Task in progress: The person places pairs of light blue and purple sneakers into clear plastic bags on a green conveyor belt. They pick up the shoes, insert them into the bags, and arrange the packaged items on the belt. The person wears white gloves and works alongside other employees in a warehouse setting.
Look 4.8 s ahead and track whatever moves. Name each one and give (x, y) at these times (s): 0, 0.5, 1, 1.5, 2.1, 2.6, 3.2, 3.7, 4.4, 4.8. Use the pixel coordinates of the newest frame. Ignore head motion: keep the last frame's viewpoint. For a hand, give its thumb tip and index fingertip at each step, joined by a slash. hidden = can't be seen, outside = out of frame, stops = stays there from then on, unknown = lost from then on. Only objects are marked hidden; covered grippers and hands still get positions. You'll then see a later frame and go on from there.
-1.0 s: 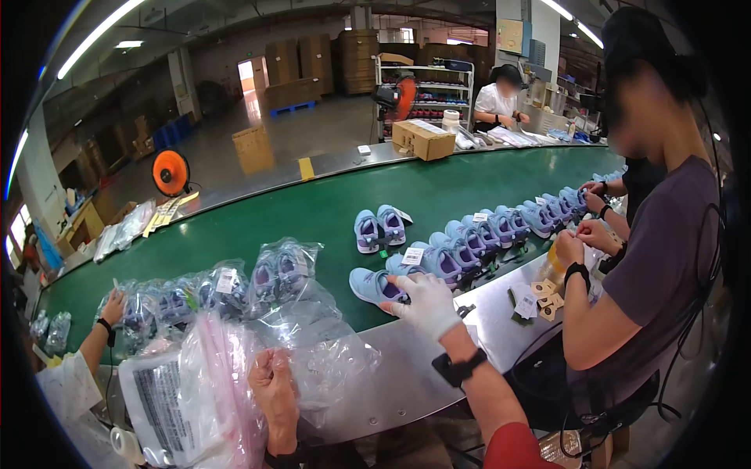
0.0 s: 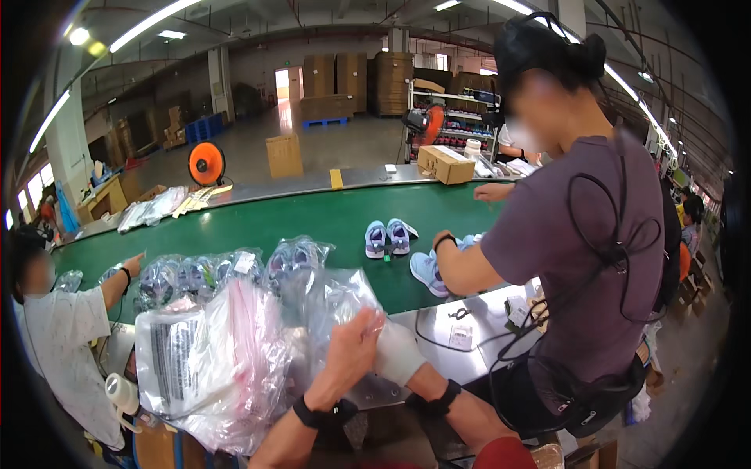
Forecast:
pair of blue and purple sneakers: (334, 319) (344, 316) (326, 269) (311, 257) stops
clear plastic bag: (332, 314) (345, 314) (333, 277) (312, 259) stops
pair of blue and purple sneakers: (387, 238) (387, 238) (387, 238) (387, 238) (387, 238) (387, 238) (362, 233) (433, 238) (374, 308) (379, 284)
clear plastic bag: hidden hidden hidden (306, 319) (331, 320) (318, 324) (339, 327) (353, 323) (380, 309) (377, 298)
left hand: (362, 312)/(361, 312) (356, 341)/(352, 342) (369, 322)/(362, 324) (299, 321)/(310, 325) (351, 333)/(357, 334) (311, 332)/(311, 331) (325, 346)/(323, 343) (327, 309)/(331, 308) (444, 305)/(439, 306) (415, 324)/(415, 320)
right hand: (354, 355)/(366, 346) (348, 343)/(352, 331) (324, 308)/(332, 300) (328, 317)/(328, 320) (349, 353)/(345, 339) (321, 331)/(327, 327) (347, 253)/(357, 250) (454, 251)/(437, 251) (388, 351)/(383, 334) (375, 317)/(378, 309)

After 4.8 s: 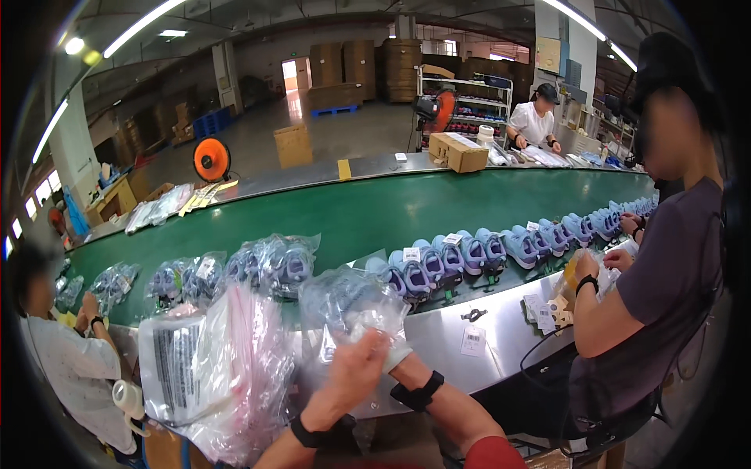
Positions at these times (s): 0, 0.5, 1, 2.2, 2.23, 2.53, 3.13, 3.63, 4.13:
pair of blue and purple sneakers: (346, 303) (321, 260) (322, 269) stops
clear plastic bag: (350, 314) (323, 278) stops
pair of blue and purple sneakers: (398, 276) (398, 276) (398, 276) (398, 276) (398, 276) (389, 276) (410, 239) (426, 347) (397, 384)
clear plastic bag: hidden hidden (348, 356) (362, 324) (364, 322) (354, 327) (379, 356) (371, 354) (384, 361)
left hand: (382, 350)/(384, 345) (346, 320)/(346, 319) (327, 325)/(338, 326) (341, 339)/(334, 331) (348, 341)/(340, 331) (337, 345)/(325, 332) (338, 333)/(335, 331) (414, 316)/(411, 316) (426, 302)/(421, 301)
right hand: (347, 333)/(352, 324) (315, 283)/(322, 280) (370, 339)/(365, 344) (398, 301)/(400, 286) (399, 291)/(405, 275) (381, 308)/(391, 301) (433, 244)/(418, 259) (425, 374)/(437, 360) (409, 419)/(413, 399)

